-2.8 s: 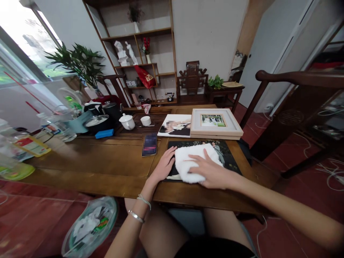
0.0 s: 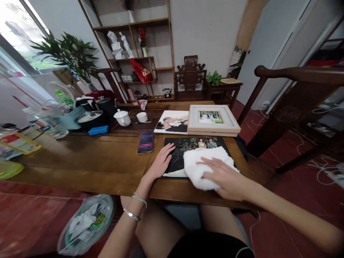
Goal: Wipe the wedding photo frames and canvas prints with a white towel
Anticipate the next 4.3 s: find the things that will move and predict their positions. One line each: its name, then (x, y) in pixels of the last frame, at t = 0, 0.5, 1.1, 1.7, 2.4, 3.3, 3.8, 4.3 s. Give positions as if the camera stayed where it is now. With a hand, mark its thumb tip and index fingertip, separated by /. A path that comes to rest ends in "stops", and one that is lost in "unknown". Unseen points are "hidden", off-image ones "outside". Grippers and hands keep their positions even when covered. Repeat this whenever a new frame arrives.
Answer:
white folded towel: (209, 166) (214, 152) (215, 143) (213, 150) (216, 153) (209, 146) (207, 161) (198, 169)
right hand: (219, 187)/(201, 180) (219, 168)/(203, 160) (220, 155)/(207, 149) (218, 165)/(204, 160) (220, 170)/(210, 167) (203, 160)/(197, 155) (206, 180)/(196, 177) (199, 192)/(185, 185)

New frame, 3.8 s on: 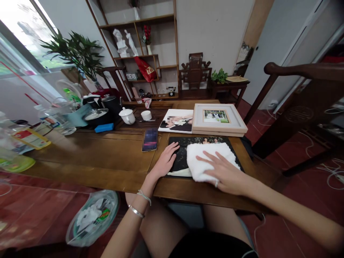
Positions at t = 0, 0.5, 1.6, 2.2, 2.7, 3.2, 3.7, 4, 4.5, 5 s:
white folded towel: (212, 161) (203, 169) (199, 140) (205, 150) (187, 137) (226, 146) (220, 149) (219, 152) (220, 143) (217, 166)
right hand: (211, 180)/(201, 177) (204, 192)/(190, 185) (189, 150)/(185, 147) (195, 160)/(191, 156) (175, 135)/(175, 135) (220, 152)/(214, 150) (221, 164)/(212, 160) (225, 169)/(210, 164) (224, 154)/(212, 150) (233, 188)/(215, 186)

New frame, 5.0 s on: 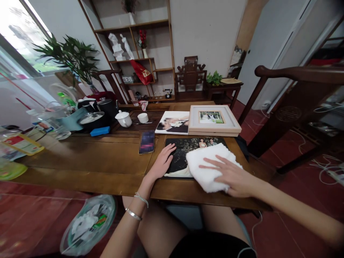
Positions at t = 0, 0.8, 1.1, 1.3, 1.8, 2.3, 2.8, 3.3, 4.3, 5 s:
white folded towel: (213, 166) (218, 147) (218, 154) (222, 169) (216, 146) (211, 150) (204, 166) (199, 158) (194, 160) (199, 146)
right hand: (228, 187)/(211, 186) (222, 164)/(211, 160) (221, 173)/(209, 170) (232, 193)/(217, 189) (217, 162)/(206, 157) (211, 166)/(200, 161) (204, 192)/(193, 184) (194, 180)/(186, 172) (182, 181)/(179, 172) (191, 159)/(184, 152)

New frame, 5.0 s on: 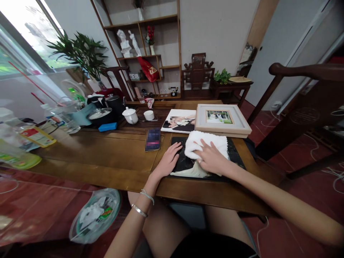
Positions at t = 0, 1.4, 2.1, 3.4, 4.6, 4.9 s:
white folded towel: (206, 146) (222, 156) (207, 146) (202, 145) (201, 166) (207, 141)
right hand: (198, 159)/(191, 152) (220, 176)/(208, 170) (195, 158)/(194, 154) (192, 157)/(190, 155) (194, 190)/(189, 186) (201, 150)/(194, 146)

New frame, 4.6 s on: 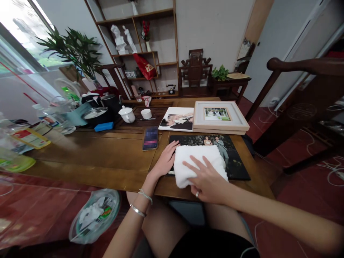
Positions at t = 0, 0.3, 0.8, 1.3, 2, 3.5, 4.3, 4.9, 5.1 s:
white folded towel: (199, 164) (205, 139) (208, 165) (217, 157) (228, 148) (216, 169) (218, 158) (205, 161) (229, 163)
right hand: (193, 189)/(188, 185) (199, 148)/(193, 145) (212, 190)/(202, 187) (214, 177)/(206, 176) (223, 164)/(218, 164) (217, 195)/(210, 192) (215, 178)/(208, 175) (200, 185)/(196, 183) (223, 184)/(218, 183)

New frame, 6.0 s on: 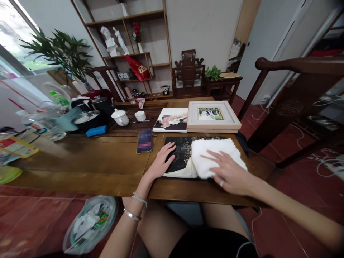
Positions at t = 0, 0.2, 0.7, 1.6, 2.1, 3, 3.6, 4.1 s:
white folded towel: (217, 158) (217, 169) (218, 156) (218, 154) (221, 161) (209, 154) (205, 176) (194, 143)
right hand: (216, 177)/(209, 176) (221, 195)/(211, 192) (220, 174)/(211, 173) (222, 168)/(215, 170) (224, 175)/(216, 176) (210, 169)/(202, 169) (202, 202)/(193, 197) (187, 151)/(181, 149)

